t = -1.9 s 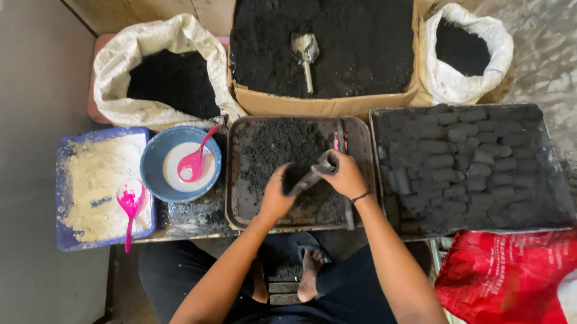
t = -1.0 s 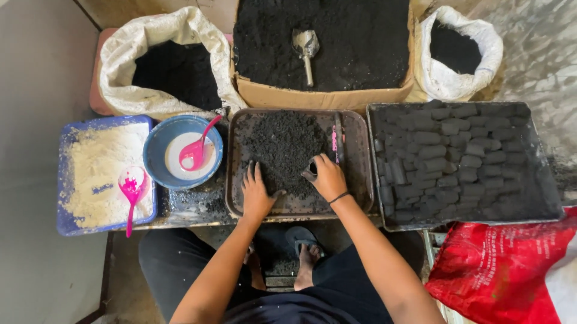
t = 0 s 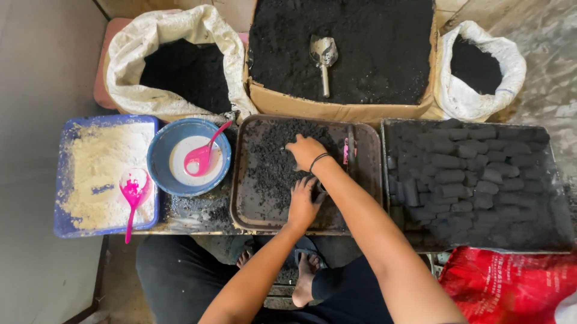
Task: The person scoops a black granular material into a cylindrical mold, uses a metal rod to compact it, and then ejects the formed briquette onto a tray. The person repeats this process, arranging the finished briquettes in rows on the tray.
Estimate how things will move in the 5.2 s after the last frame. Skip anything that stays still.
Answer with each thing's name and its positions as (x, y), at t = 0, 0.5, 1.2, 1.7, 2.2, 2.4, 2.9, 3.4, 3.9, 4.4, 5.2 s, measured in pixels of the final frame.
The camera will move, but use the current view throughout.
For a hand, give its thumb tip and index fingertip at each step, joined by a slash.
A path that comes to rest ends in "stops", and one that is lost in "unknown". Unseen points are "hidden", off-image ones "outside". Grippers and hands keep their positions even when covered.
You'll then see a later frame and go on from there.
right hand: (297, 168)/(289, 150) (327, 154)/(325, 141) (330, 180)/(328, 171) (332, 187)/(325, 173) (330, 186)/(326, 177) (325, 168)/(325, 157) (295, 173)/(293, 143) (311, 157)/(309, 147) (328, 181)/(323, 167) (333, 185)/(326, 166) (296, 170)/(284, 148)

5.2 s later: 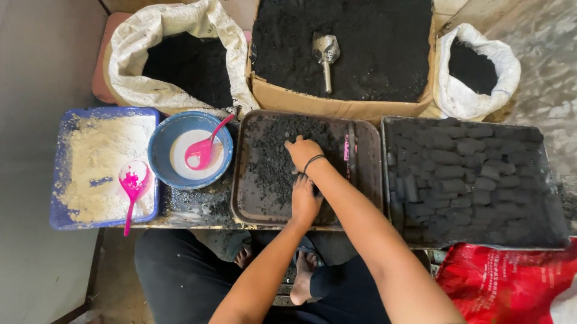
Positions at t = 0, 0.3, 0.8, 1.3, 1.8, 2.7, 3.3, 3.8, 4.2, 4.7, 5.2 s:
short cylindrical metal mold: (316, 189) (323, 183) stops
long metal rod: (352, 166) (352, 166) (352, 166) (352, 166) (360, 187) (436, 167) (405, 178) (364, 175) (367, 170) (373, 174) (380, 183)
right hand: (298, 167)/(286, 145) (306, 153)/(302, 152) (333, 177)/(327, 166) (332, 176)/(331, 170) (371, 206)/(353, 195) (408, 145)/(415, 140) (380, 154)/(386, 150) (348, 167)/(355, 156) (349, 164)/(356, 156) (353, 167)/(363, 164) (353, 166)/(360, 168)

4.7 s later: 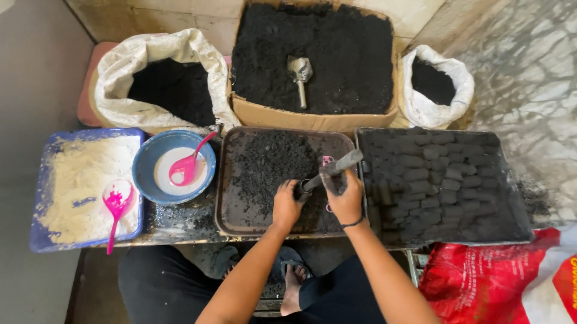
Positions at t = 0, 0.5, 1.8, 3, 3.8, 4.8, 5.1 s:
long metal rod: (333, 170) (336, 168) (320, 163) (335, 158) (326, 170) (331, 166) (331, 170)
right hand: (325, 172)/(334, 170) (324, 170)/(331, 172) (310, 169)/(318, 165) (318, 169)/(327, 169) (315, 180)/(320, 176) stops

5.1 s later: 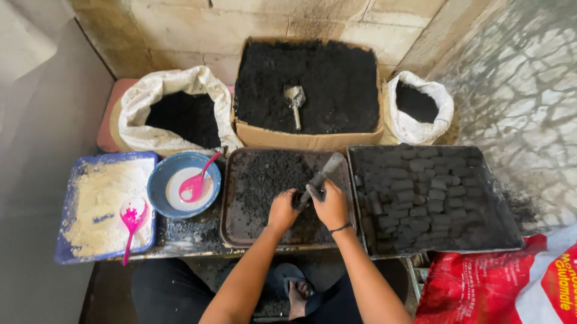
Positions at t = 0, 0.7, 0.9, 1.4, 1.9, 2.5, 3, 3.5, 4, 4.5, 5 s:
long metal rod: (320, 178) (321, 177) (322, 183) (319, 180) (321, 179) (333, 183) (325, 183) (322, 183) (325, 182) (326, 181) (322, 196)

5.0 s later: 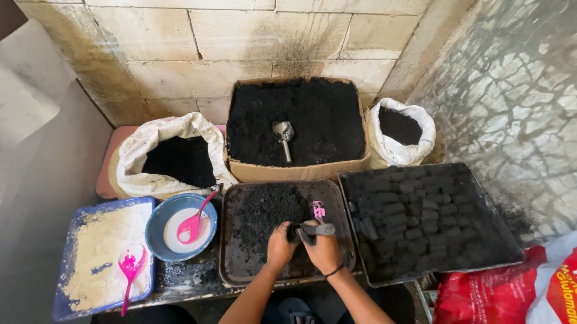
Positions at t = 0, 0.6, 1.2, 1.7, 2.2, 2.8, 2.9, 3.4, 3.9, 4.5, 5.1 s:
long metal rod: (315, 230) (310, 212) (307, 212) (309, 214) (308, 211) (309, 213) (310, 213) (308, 213) (318, 202) (303, 210) (313, 212)
right hand: (302, 233)/(301, 226) (299, 221)/(303, 214) (297, 221)/(301, 217) (296, 223)/(300, 224) (297, 222)/(302, 222) (297, 222)/(302, 218) (297, 221)/(303, 216) (295, 220)/(303, 219) (306, 210)/(312, 204) (295, 222)/(298, 215) (299, 220)/(305, 220)

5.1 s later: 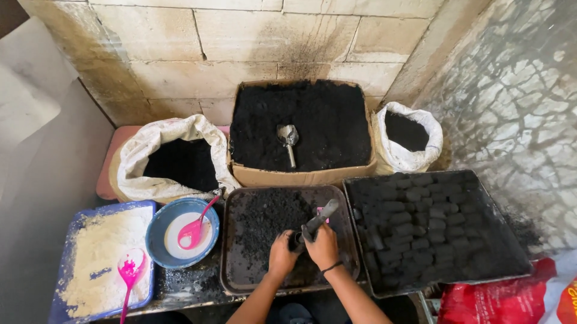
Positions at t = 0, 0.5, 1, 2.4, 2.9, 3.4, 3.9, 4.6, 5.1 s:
long metal rod: (317, 221) (315, 219) (312, 221) (311, 223) (304, 227) (304, 235) (315, 228) (315, 221) (318, 231)
right hand: (303, 229)/(309, 229) (301, 228)/(313, 211) (299, 228)/(304, 229) (301, 232)/(307, 222) (298, 235)/(303, 232) (298, 244)/(299, 236) (305, 235)/(305, 230) (302, 228)/(305, 223) (303, 232)/(307, 230)

